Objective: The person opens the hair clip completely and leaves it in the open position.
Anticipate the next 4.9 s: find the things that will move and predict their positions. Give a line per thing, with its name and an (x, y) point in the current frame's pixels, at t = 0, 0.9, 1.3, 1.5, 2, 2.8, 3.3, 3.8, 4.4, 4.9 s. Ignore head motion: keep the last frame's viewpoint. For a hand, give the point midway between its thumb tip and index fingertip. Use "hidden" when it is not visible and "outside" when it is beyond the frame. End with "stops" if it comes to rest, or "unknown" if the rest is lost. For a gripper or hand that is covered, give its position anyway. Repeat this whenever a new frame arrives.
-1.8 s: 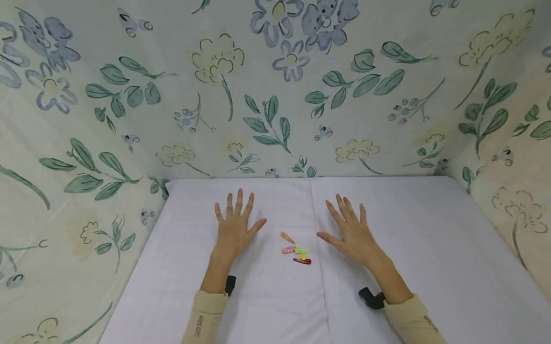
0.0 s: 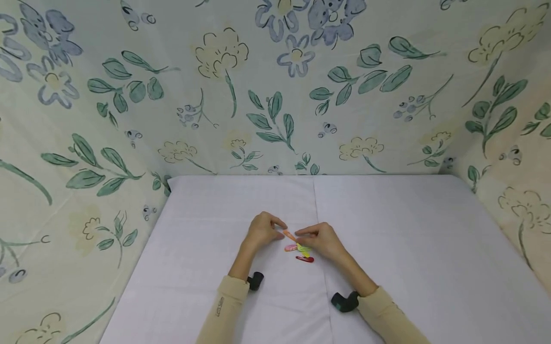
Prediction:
orange snap hair clip: (290, 236) (291, 237) (293, 235) (294, 233) (296, 226) (302, 218) (302, 217) (302, 216) (300, 210) (300, 192)
left hand: (289, 233) (290, 236) (291, 234) (291, 232) (295, 227) (302, 219) (301, 218) (300, 217) (299, 211) (298, 192)
right hand: (301, 239) (300, 241) (303, 239) (303, 235) (306, 227) (312, 221) (310, 219) (310, 219) (309, 215) (309, 194)

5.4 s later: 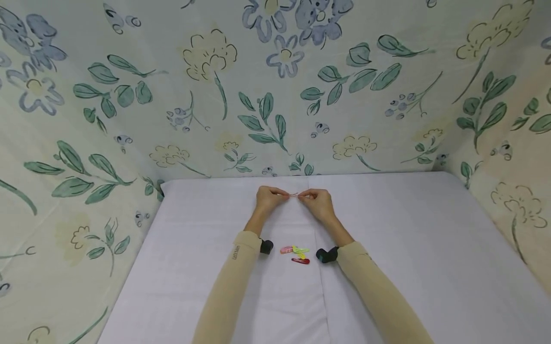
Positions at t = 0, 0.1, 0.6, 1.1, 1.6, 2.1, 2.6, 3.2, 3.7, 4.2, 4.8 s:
left hand: (292, 195) (292, 197) (292, 199) (291, 198) (289, 219) (289, 245) (297, 251) (300, 255) (298, 253) stops
right hand: (304, 196) (304, 197) (304, 199) (304, 199) (306, 214) (308, 248) stops

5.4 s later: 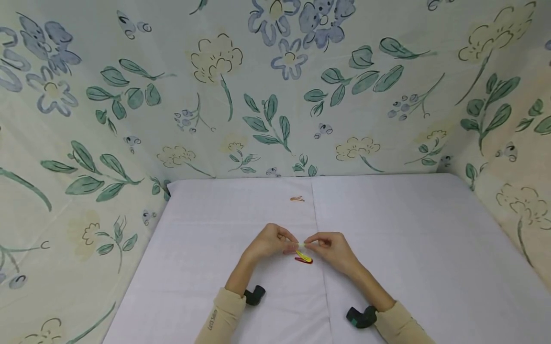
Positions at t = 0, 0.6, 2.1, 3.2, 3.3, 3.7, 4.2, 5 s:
light green snap hair clip: (301, 245) (305, 236) (295, 225) (299, 217) (299, 216) (297, 213) (297, 213) (299, 209)
left hand: (302, 245) (306, 235) (298, 225) (301, 216) (300, 215) (298, 212) (298, 213) (299, 208)
right hand: (310, 246) (313, 238) (302, 227) (307, 218) (307, 217) (304, 215) (305, 214) (308, 210)

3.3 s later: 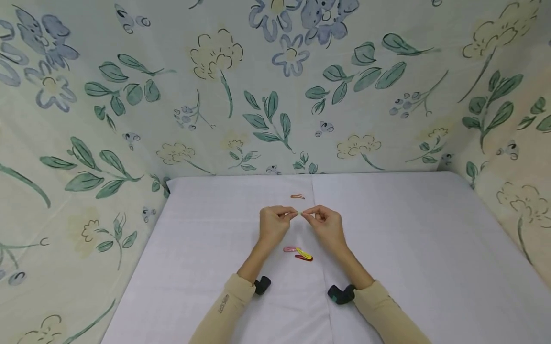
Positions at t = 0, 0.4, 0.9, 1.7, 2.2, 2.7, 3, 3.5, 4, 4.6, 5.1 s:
light green snap hair clip: (300, 214) (297, 211) (297, 211) (299, 207) (298, 203) stops
left hand: (301, 213) (299, 210) (298, 211) (299, 206) (297, 202) (296, 200) (297, 200) (296, 200) (295, 200) (288, 219) (291, 247)
right hand: (307, 215) (305, 213) (305, 212) (308, 208) (308, 204) (308, 202) (308, 202) (308, 202) (309, 202) (313, 220) (307, 247)

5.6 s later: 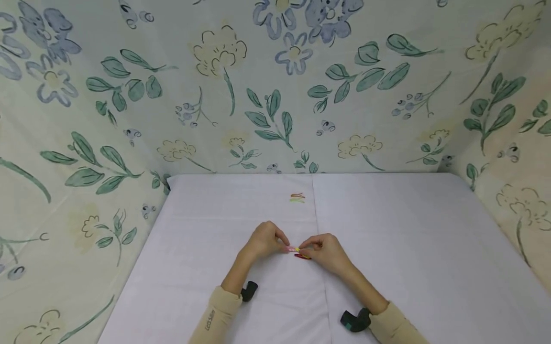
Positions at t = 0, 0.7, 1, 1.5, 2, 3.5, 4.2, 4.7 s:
pink snap hair clip: (292, 248) (293, 247) (294, 247) (293, 240) (294, 235) (298, 224) stops
left hand: (293, 250) (297, 249) (296, 249) (293, 244) (290, 237) (300, 225) stops
right hand: (304, 252) (300, 250) (299, 249) (302, 243) (304, 241) (310, 224) stops

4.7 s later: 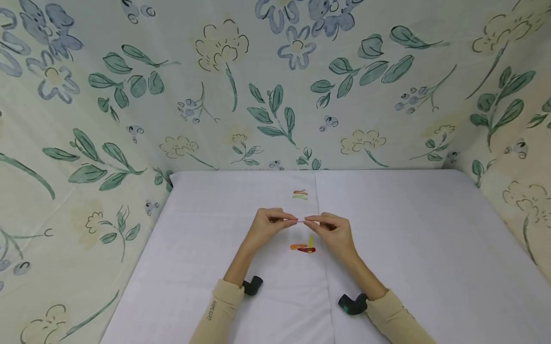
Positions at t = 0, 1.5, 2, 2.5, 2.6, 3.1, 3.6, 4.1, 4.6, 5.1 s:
pink snap hair clip: (300, 222) (302, 214) (300, 212) (302, 207) (303, 206) (301, 203) stops
left hand: (300, 222) (303, 214) (302, 212) (303, 209) (303, 208) (300, 202) (298, 202) (299, 202) (298, 201) (292, 203)
right hand: (311, 223) (311, 216) (309, 214) (312, 209) (312, 208) (310, 206) (310, 203) (310, 203) (310, 203) (312, 207)

